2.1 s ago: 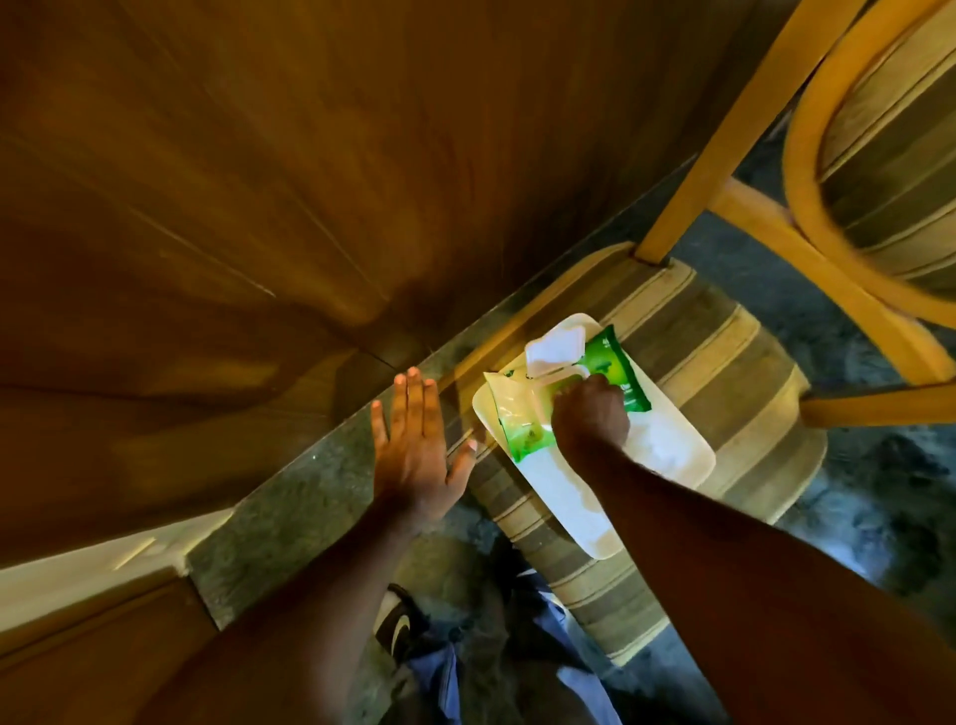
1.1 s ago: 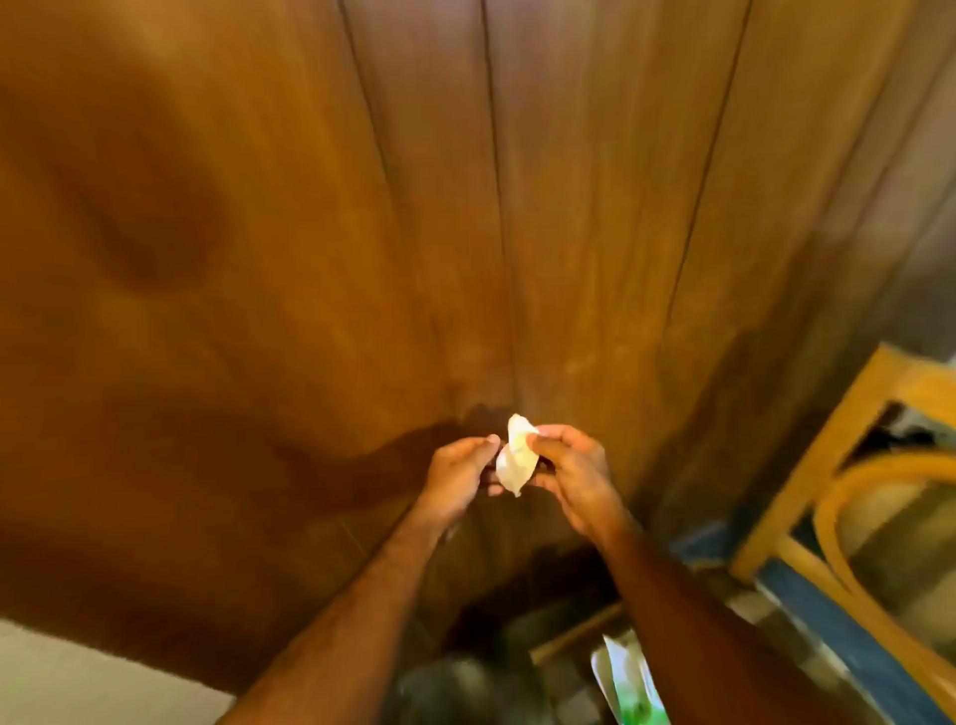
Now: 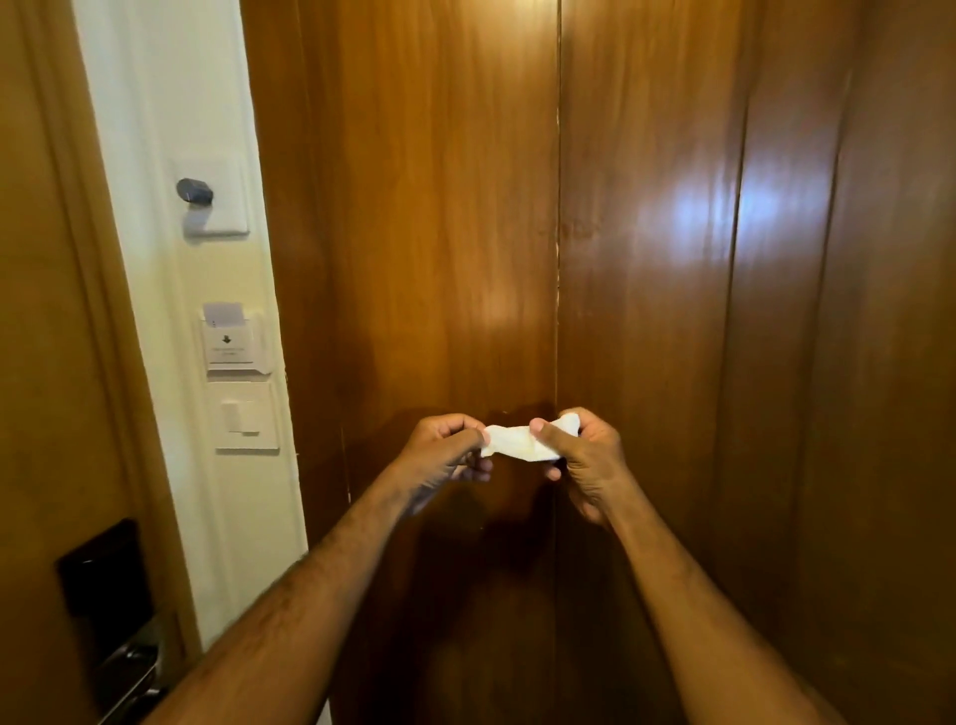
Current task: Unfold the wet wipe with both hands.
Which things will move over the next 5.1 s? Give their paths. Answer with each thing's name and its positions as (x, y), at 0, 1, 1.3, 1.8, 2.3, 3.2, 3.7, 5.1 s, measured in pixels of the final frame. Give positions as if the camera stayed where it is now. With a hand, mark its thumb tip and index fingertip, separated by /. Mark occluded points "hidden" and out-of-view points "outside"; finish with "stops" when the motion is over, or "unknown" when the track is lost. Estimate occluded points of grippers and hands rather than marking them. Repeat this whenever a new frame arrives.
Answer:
white wet wipe: (526, 441) (496, 434) (490, 460) (523, 453) (581, 454) (534, 452) (531, 440) (553, 504)
left hand: (486, 440)/(494, 442) (433, 420)/(447, 414) (465, 400)/(482, 413) (519, 431)/(521, 422) (444, 412)/(454, 416) (487, 438)/(504, 446) (535, 463)/(524, 466) (470, 440)/(476, 446)
right hand: (529, 429)/(547, 428) (551, 460)/(579, 469) (523, 452)/(527, 437) (530, 424)/(517, 421) (590, 429)/(581, 428) (580, 425)/(569, 433) (571, 418)/(554, 419) (585, 437)/(564, 447)

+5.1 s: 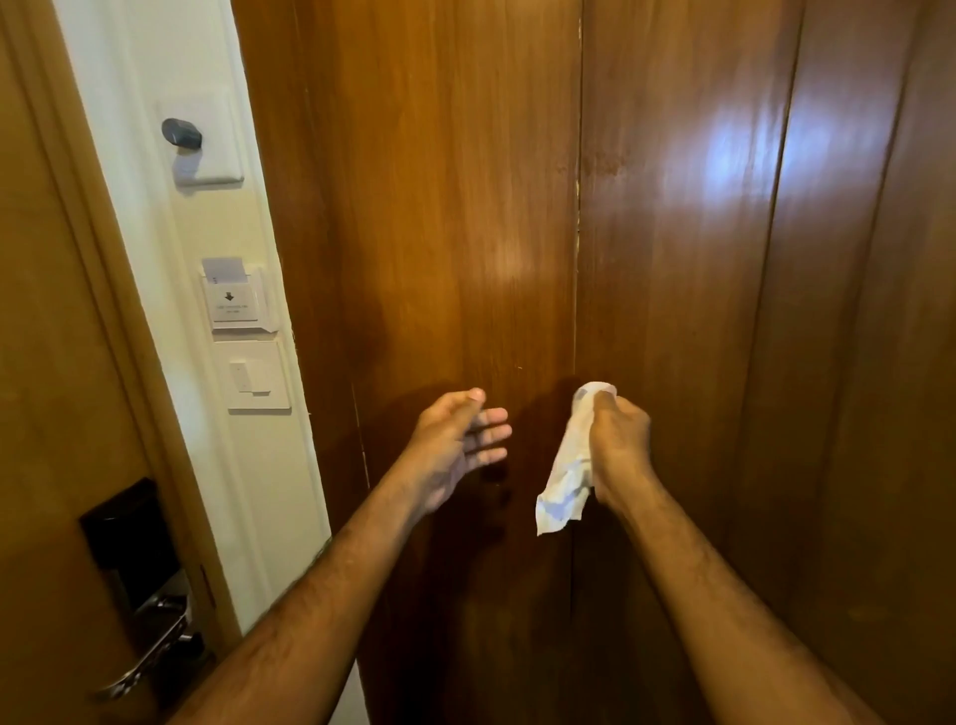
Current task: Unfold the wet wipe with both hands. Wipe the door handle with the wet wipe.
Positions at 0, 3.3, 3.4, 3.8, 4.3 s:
white wet wipe: (572, 460) hidden (119, 665) (143, 657) (157, 638)

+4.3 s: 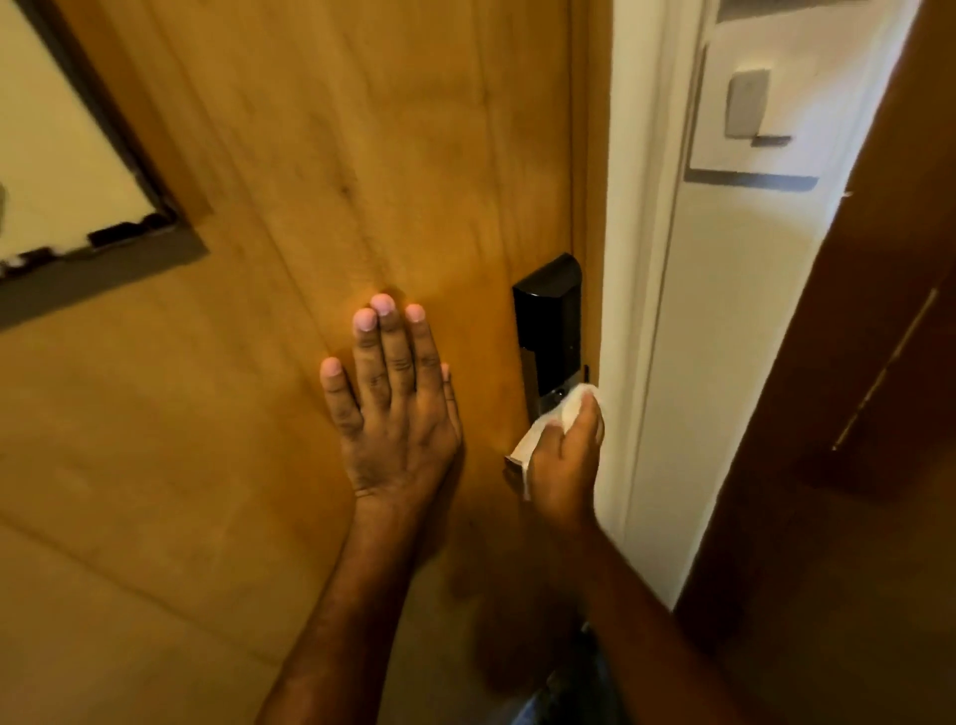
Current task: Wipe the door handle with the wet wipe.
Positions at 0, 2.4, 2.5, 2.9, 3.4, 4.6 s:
white wet wipe: (553, 429) (493, 449) (486, 461) (575, 574) (533, 451) (542, 456)
left hand: (440, 363)/(405, 310) (381, 427)/(310, 396) stops
right hand: (545, 432)/(582, 407) (481, 445)/(488, 454) (464, 450)/(467, 454) (564, 560)/(562, 529) (516, 461)/(536, 434) (548, 449)/(556, 439)

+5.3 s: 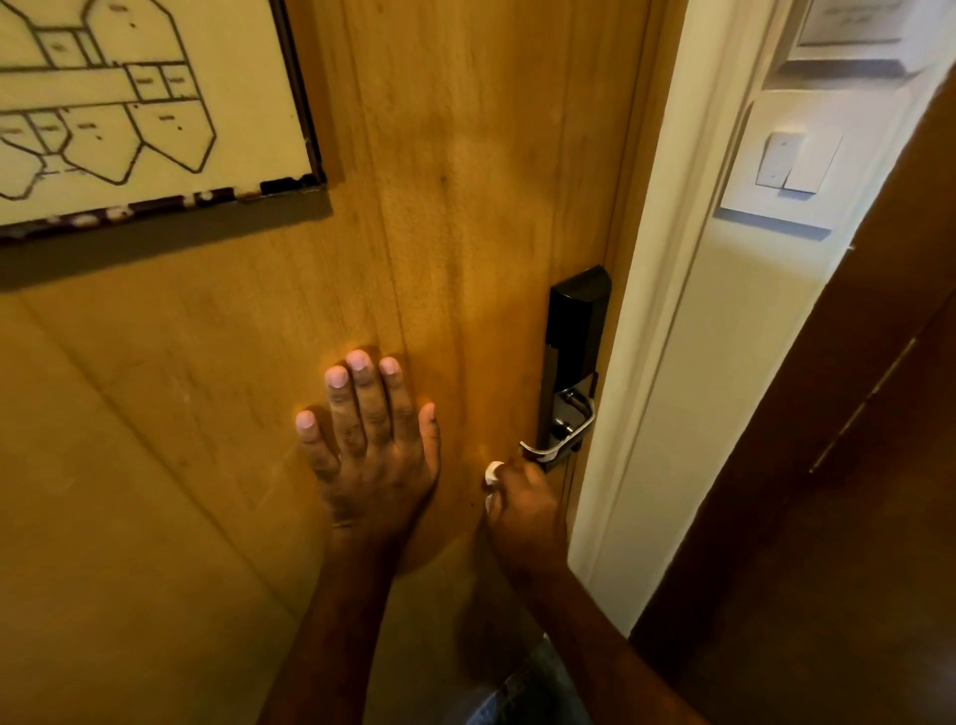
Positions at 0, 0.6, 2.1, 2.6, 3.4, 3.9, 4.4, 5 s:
white wet wipe: (493, 477) (600, 434) (561, 502) (591, 389) (537, 438) (502, 471) (606, 420) (532, 442)
left hand: (421, 402)/(375, 361) (420, 401)/(371, 361) (420, 400)/(372, 358) (421, 399)/(373, 358) (413, 398)/(366, 360) (424, 402)/(375, 359) (420, 401)/(372, 357) (413, 405)/(349, 367)
right hand: (495, 477)/(496, 465) (601, 460)/(617, 429) (564, 489)/(568, 471) (587, 385)/(583, 383) unknown

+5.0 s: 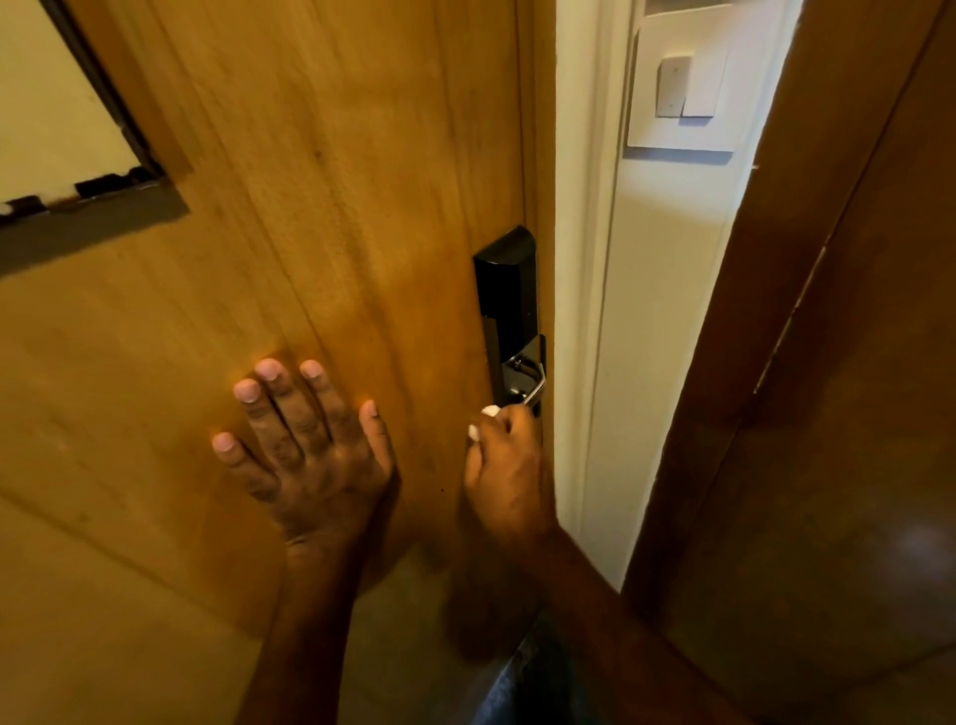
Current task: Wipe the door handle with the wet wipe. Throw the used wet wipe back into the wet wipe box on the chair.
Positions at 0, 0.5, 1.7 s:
white wet wipe: (487, 417) (572, 498) outside
left hand: (354, 403)/(275, 376) (380, 432)/(319, 389) outside
right hand: (474, 436)/(476, 416) (577, 518)/(577, 508) outside

